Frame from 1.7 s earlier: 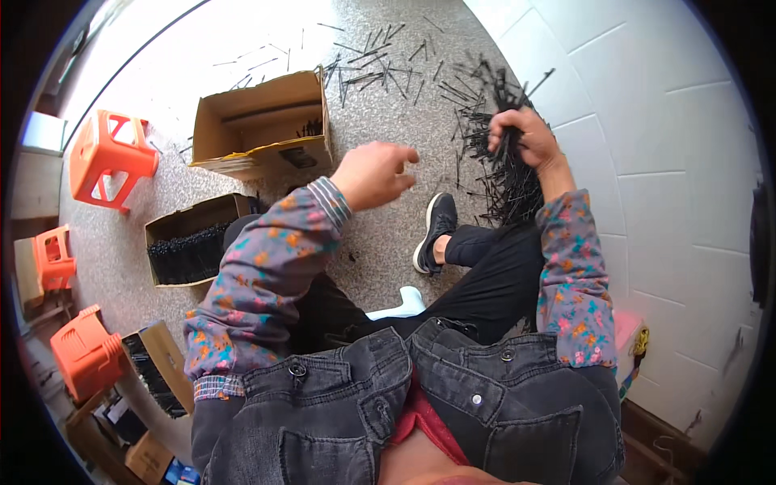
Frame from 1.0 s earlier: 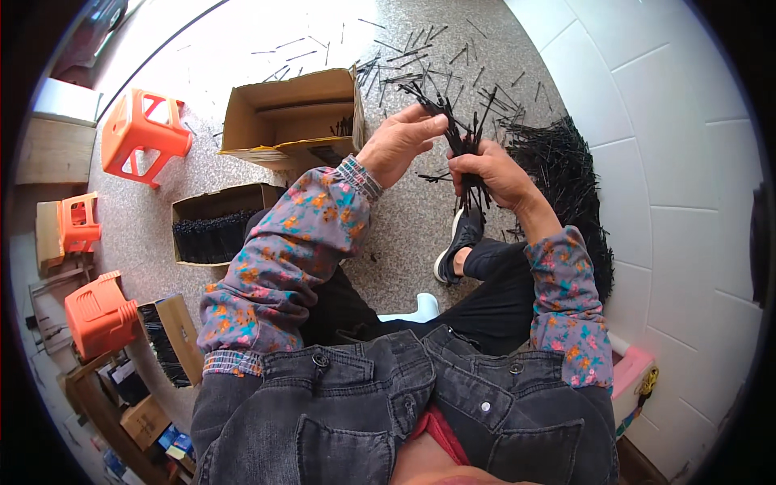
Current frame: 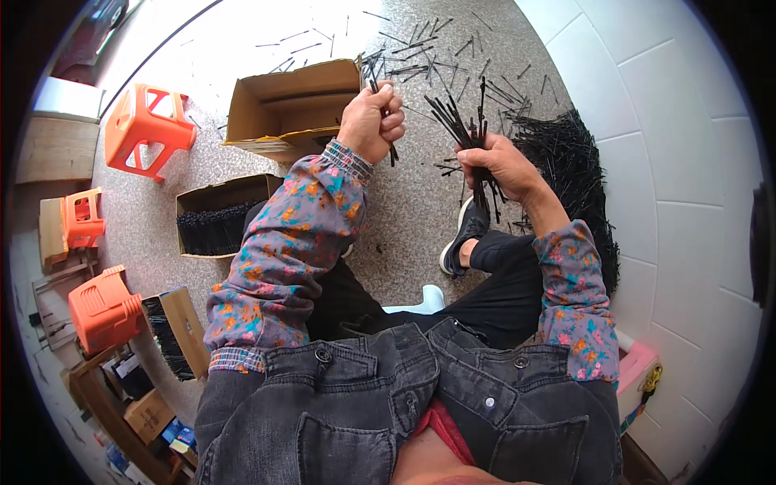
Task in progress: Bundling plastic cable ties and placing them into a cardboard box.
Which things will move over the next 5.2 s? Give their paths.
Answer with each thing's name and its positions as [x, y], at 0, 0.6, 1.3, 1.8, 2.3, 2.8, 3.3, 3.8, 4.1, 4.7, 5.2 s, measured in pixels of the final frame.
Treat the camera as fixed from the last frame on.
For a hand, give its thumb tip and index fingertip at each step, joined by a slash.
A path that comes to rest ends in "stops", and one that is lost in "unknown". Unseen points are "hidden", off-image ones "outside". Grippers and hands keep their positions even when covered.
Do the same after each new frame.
large bundle of black cable ties: [475, 148] [470, 161] [473, 152] [489, 134] [485, 133] [482, 129] [439, 139] [422, 165] [417, 167] [426, 141] [427, 137]
left hand: [387, 80]/[396, 88] [458, 125]/[457, 115] [400, 82]/[406, 96] [417, 116]/[406, 126] [449, 126]/[453, 138] [390, 87]/[404, 98] [434, 118]/[439, 156] [447, 157]/[450, 187] [447, 167]/[447, 184] [442, 158]/[440, 167] [438, 143]/[440, 158]
right hand: [462, 155]/[458, 154] [449, 154]/[452, 156] [456, 143]/[459, 149] [484, 117]/[474, 125] [492, 112]/[475, 117] [473, 127]/[467, 129] [468, 143]/[462, 128] [454, 168]/[443, 150] [461, 157]/[451, 142] [494, 122]/[510, 80] [490, 115]/[478, 109]

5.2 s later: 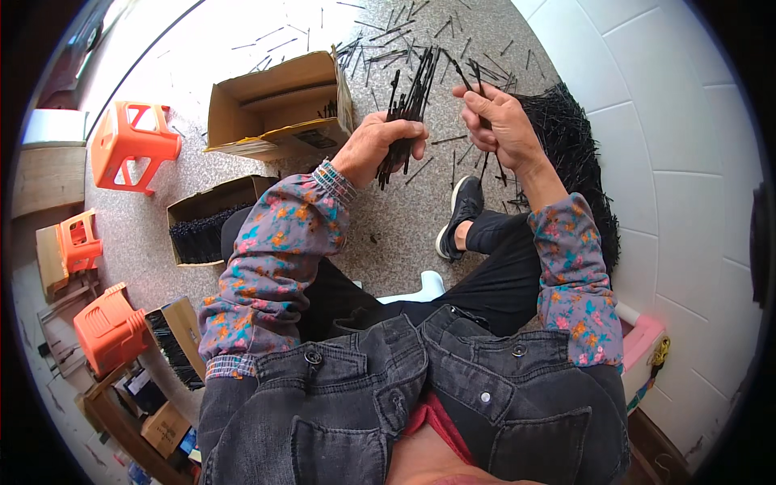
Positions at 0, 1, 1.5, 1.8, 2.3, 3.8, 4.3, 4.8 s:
large bundle of black cable ties: [406, 121] [419, 162] [421, 166] [415, 159] [392, 129] [408, 171] [393, 134] [377, 130]
left hand: [418, 127]/[422, 142] [434, 159]/[449, 166] [438, 157]/[453, 170] [430, 138]/[444, 146] [387, 95]/[400, 93] [430, 154]/[445, 166] [399, 104]/[412, 100] [396, 107]/[403, 107]
right hand: [471, 93]/[458, 88] [450, 85]/[444, 101] [434, 101]/[433, 122] [442, 93]/[436, 113] [429, 121]/[434, 127] [456, 127]/[458, 133] [465, 99]/[469, 105] [444, 115]/[429, 121]

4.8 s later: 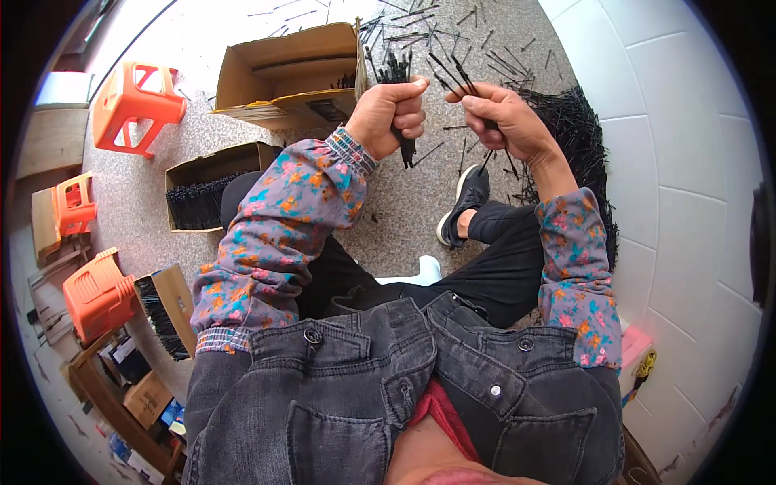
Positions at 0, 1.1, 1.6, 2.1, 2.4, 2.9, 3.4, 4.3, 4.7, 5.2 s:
large bundle of black cable ties: [398, 104] [404, 90] [382, 95] [413, 140] [415, 113] [429, 128] [430, 133] [432, 138] [433, 153] [414, 106]
left hand: [420, 83]/[427, 85] [439, 91]/[430, 98] [393, 58]/[398, 79] [449, 126]/[434, 148] [444, 107]/[439, 121] [463, 123]/[462, 136] [460, 125]/[461, 138] [452, 122]/[467, 132] [456, 132]/[470, 145] [404, 65]/[422, 61]
right hand: [468, 98]/[452, 102] [436, 109]/[443, 112] [463, 114]/[457, 126] [455, 138]/[451, 138] [515, 68]/[508, 80] [507, 62]/[513, 91] [561, 61]/[543, 82] [521, 61]/[482, 49] [446, 86]/[409, 110] [468, 83]/[443, 109]

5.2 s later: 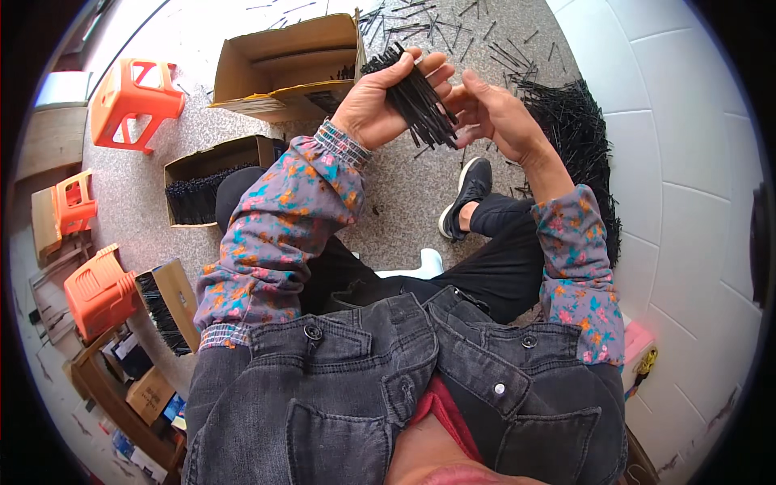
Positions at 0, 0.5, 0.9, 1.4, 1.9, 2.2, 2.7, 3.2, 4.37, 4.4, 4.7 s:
large bundle of black cable ties: [415, 98] [411, 88] [408, 86] [408, 86] [412, 102] [431, 139] [400, 85] [416, 90] [441, 87] [441, 87] [425, 100]
left hand: [405, 56]/[423, 52] [396, 48]/[405, 40] [395, 48]/[404, 38] [398, 51]/[406, 39] [410, 64]/[425, 61] [452, 109]/[467, 116] [378, 45]/[389, 43] [403, 53]/[416, 46] [417, 71]/[433, 68] [419, 71]/[436, 69] [438, 80]/[458, 80]
right hand: [470, 74]/[445, 101] [459, 110]/[455, 110] [453, 119]/[456, 120] [457, 103]/[457, 110] [542, 74]/[542, 88] [474, 87]/[474, 94] [468, 72]/[439, 89] [486, 56]/[438, 70] [441, 100]/[424, 116] [440, 100]/[424, 116] [426, 120]/[412, 141]

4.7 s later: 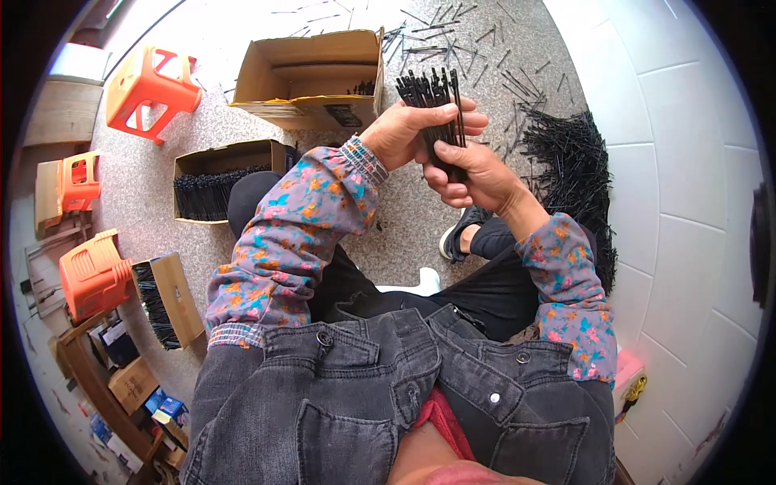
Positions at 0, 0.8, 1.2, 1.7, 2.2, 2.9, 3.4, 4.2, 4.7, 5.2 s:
large bundle of black cable ties: [441, 121] [274, 27] [309, 67] [335, 84] [352, 101] [351, 88] stops
left hand: [456, 104]/[473, 105] [285, 1]/[293, 8] [309, 88]/[307, 92] [343, 98]/[339, 103] [351, 114]/[341, 113] [343, 100]/[337, 84] [336, 121]/[344, 72] [325, 96]/[322, 82] [354, 203]/[349, 196] [359, 184]/[343, 185]
right hand: [441, 141]/[425, 160] [466, 148]/[452, 152] [547, 142]/[540, 146] [517, 170]/[513, 175] [508, 175]/[504, 180] [492, 176]/[488, 179] [490, 178]/[487, 182] [465, 182]/[464, 184] [445, 180]/[440, 174] [447, 181]/[448, 178]

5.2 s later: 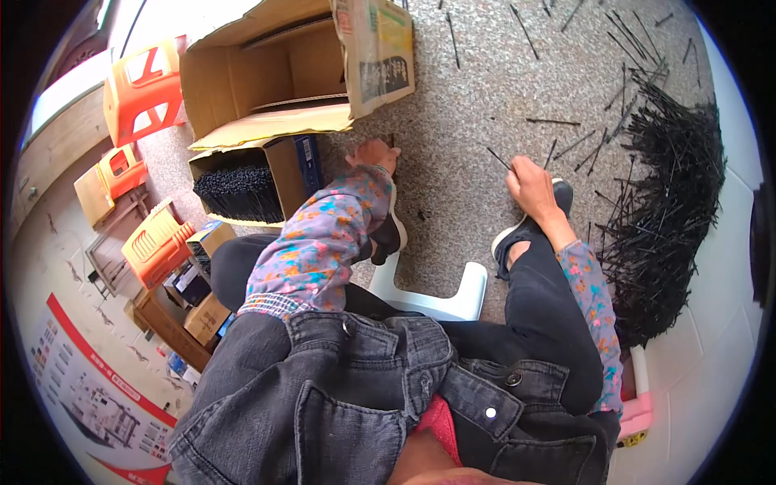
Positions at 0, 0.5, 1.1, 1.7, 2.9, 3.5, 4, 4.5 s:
small bunch of black cable ties: [503, 162] [532, 164] [575, 163] [595, 169] [563, 159] [541, 172] [547, 120] [531, 159]
pair of black cable ties: [392, 143] hidden hidden [491, 138] [446, 141] [447, 140] [447, 139] [437, 180]
left hand: [408, 152]/[391, 151] [343, 152]/[339, 142] [366, 119]/[362, 110] [485, 125]/[488, 130] [422, 142]/[443, 165] unknown
right hand: [518, 173]/[521, 170] [535, 175]/[539, 173] [569, 174]/[570, 171] [597, 168]/[596, 172] [576, 167]/[575, 164] [552, 172]/[552, 167] [561, 127]/[563, 125] [533, 156]/[530, 161]

